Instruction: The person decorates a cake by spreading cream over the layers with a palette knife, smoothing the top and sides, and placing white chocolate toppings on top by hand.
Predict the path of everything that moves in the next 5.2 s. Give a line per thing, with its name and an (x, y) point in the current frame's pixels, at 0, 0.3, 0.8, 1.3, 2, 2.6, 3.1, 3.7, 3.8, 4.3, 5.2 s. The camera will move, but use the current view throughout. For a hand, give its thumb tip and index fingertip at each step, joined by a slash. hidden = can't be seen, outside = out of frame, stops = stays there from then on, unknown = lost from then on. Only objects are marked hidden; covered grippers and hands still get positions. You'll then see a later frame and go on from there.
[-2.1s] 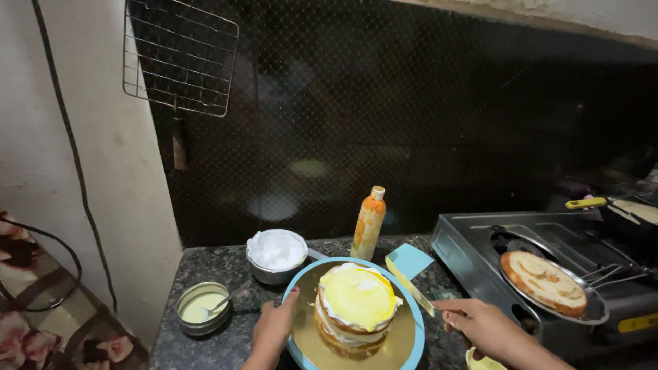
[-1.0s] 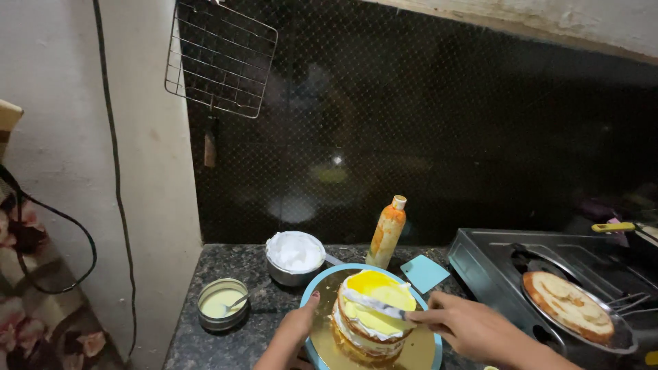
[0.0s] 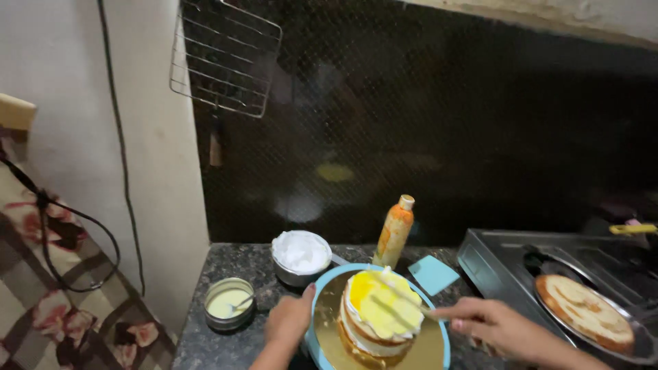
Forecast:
palette knife with black handle: (419, 307) (375, 255) (342, 227) (328, 250) (373, 239) (423, 316) (421, 304) (422, 303) (419, 316) (418, 331) (415, 307)
blue turntable with layered cake: (378, 325) (377, 300) (377, 300) (377, 300) (377, 300) (376, 319) (375, 315) (374, 317) (369, 319) (370, 325) (369, 328)
left hand: (311, 286)/(293, 306) (265, 235)/(267, 257) (262, 222)/(273, 248) (258, 221)/(296, 243) (252, 225)/(265, 247) (305, 274)/(314, 295) (313, 293)/(317, 308) (313, 300)/(301, 321) (314, 302)/(313, 314) (319, 311)/(322, 307) (314, 317)/(314, 308)
right hand: (455, 323)/(434, 315) (405, 256)/(391, 255) (358, 221)/(345, 222) (342, 244)/(331, 244) (395, 238)/(387, 243) (473, 342)/(444, 326) (461, 325)/(432, 312) (460, 333)/(431, 307) (466, 347)/(441, 325) (463, 359)/(435, 341) (440, 332)/(415, 302)

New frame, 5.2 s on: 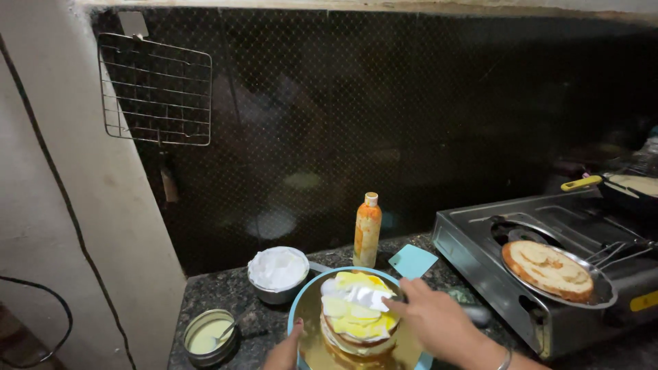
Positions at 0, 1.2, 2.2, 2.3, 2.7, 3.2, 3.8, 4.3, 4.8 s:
palette knife with black handle: (385, 302) (384, 320) (396, 294) (405, 305) (393, 292) (399, 301) (429, 320) (434, 328) (433, 328)
left hand: (300, 331)/(299, 321) (301, 325)/(310, 335) (311, 336)/(307, 336) (312, 337)/(314, 335) (313, 343)/(313, 335) (319, 341)/(321, 349) (322, 343)/(325, 357) (326, 348)/(322, 361) (333, 353)/(330, 350)
right hand: (411, 321)/(383, 297) (420, 332)/(397, 325) (427, 317)/(398, 290) (445, 328)/(416, 312) (426, 313)/(397, 292) (425, 321)/(402, 304) (461, 336)/(435, 324) (471, 349)/(447, 336) (462, 347)/(436, 332)

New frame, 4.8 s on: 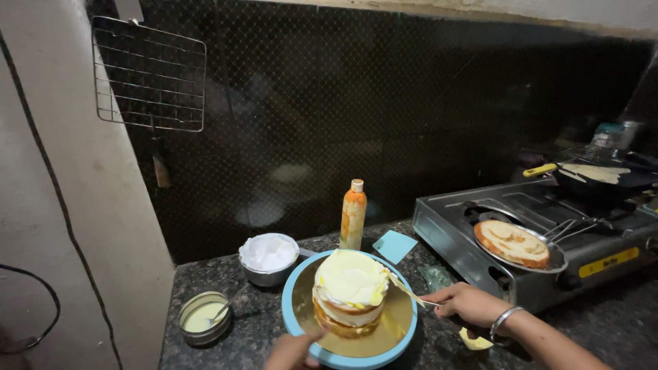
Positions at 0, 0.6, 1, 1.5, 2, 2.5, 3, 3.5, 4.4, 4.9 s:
palette knife with black handle: (415, 298) (414, 298) (401, 273) (383, 265) (371, 276) (367, 262) (368, 274) (371, 262) (299, 241) (328, 238)
blue turntable with layered cake: (350, 305) (347, 301) (350, 302) (352, 301) (352, 298) (353, 298) (354, 298) (354, 301) (346, 280) (346, 280)
left hand: (323, 329)/(319, 328) (340, 347)/(344, 340) (316, 321)/(315, 325) (303, 305)/(310, 306) (293, 287)/(296, 301) (277, 284)/(291, 297) (274, 278)/(288, 293) (285, 285)/(297, 297) (211, 248)/(222, 270) (217, 240)/(222, 262)
right hand: (441, 312)/(418, 302) (446, 316)/(422, 302) (431, 295)/(412, 279) (411, 283)/(392, 273) (406, 290)/(384, 283) (394, 273)/(376, 267) (402, 283)/(379, 278) (401, 270)/(380, 262) (324, 244)/(311, 240) (350, 232)/(340, 233)

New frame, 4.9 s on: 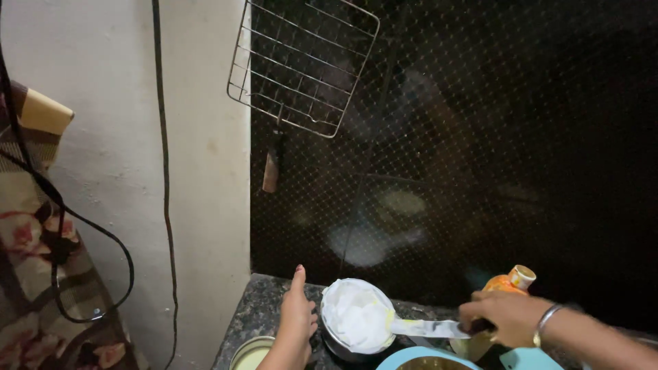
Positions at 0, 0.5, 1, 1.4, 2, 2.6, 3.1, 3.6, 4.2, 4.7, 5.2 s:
palette knife with black handle: (444, 329) (421, 298) (380, 316) (409, 304) (513, 356) outside outside outside outside outside outside
blue turntable with layered cake: (430, 363) (430, 363) (430, 363) (430, 363) (430, 363) (430, 363) outside outside outside outside outside
left hand: (301, 266)/(296, 290) (310, 266)/(307, 291) (301, 267)/(304, 292) (290, 264)/(298, 286) (304, 313)/(318, 318) (336, 358)/outside outside outside outside outside outside
right hand: (485, 340)/(466, 331) (436, 284)/(426, 289) (399, 310)/(390, 309) (430, 304)/(420, 313) outside/(532, 368) outside outside outside outside outside outside

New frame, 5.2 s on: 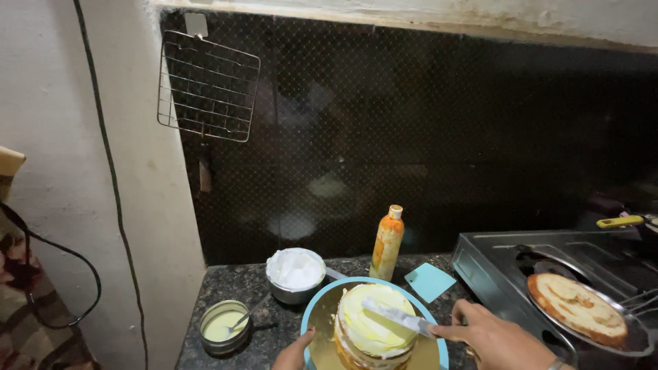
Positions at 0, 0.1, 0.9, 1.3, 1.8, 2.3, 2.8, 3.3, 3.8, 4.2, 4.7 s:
palette knife with black handle: (419, 325) (414, 326) (411, 330) (406, 316) (400, 326) (404, 329) (403, 327) (403, 324) (410, 312) (416, 312) (422, 324)
left hand: (312, 327)/(319, 331) (312, 326)/(320, 331) (313, 327)/(323, 327) (318, 332)/(323, 336) (316, 333)/(319, 337) (324, 344)/(322, 344) (323, 350)/(319, 350) (322, 349)/(318, 349) (328, 351)/(324, 350) (325, 330)/(327, 344) (320, 331)/(318, 348)
right hand: (465, 359)/(424, 331) (464, 352)/(421, 327) (480, 349)/(426, 334) (457, 337)/(412, 314) (449, 349)/(410, 327) (450, 354)/(412, 330) (453, 358)/(410, 329) (456, 352)/(411, 325) (460, 340)/(418, 317) (468, 345)/(424, 321) (489, 366)/(434, 337)

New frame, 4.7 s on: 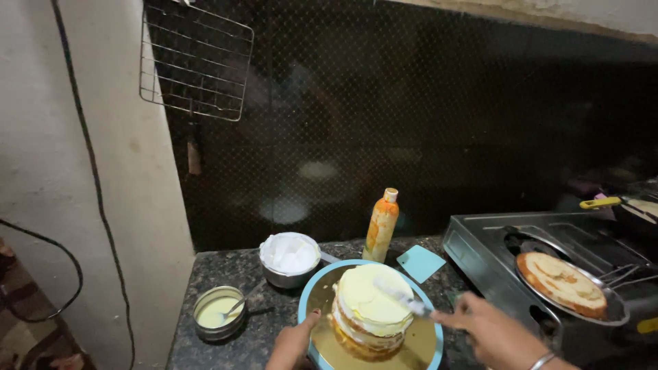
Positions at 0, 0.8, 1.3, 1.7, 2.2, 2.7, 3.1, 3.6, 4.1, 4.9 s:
palette knife with black handle: (419, 308) (415, 321) (417, 322) (400, 331) (401, 303) (347, 228) (328, 251) (342, 220) (327, 221) (343, 235)
blue turntable with layered cake: (370, 319) (370, 320) (372, 320) (371, 317) (372, 316) (361, 285) stops
left hand: (315, 318)/(313, 335) (345, 352)/(344, 343) outside/(346, 364) (350, 367)/(351, 355) (335, 353)/(333, 343) (278, 254)/(271, 274) (230, 241)/(245, 272) (246, 229)/(251, 254) (249, 230)/(255, 254) (243, 227)/(258, 247)
right hand: (485, 346)/(431, 321) (467, 361)/(419, 326) (471, 364)/(425, 331) (452, 367)/(404, 333) (440, 337)/(407, 310) (382, 249)/(355, 231) (360, 250)/(332, 251) (359, 209)/(343, 216) (334, 213)/(343, 211) (363, 225)/(357, 231)

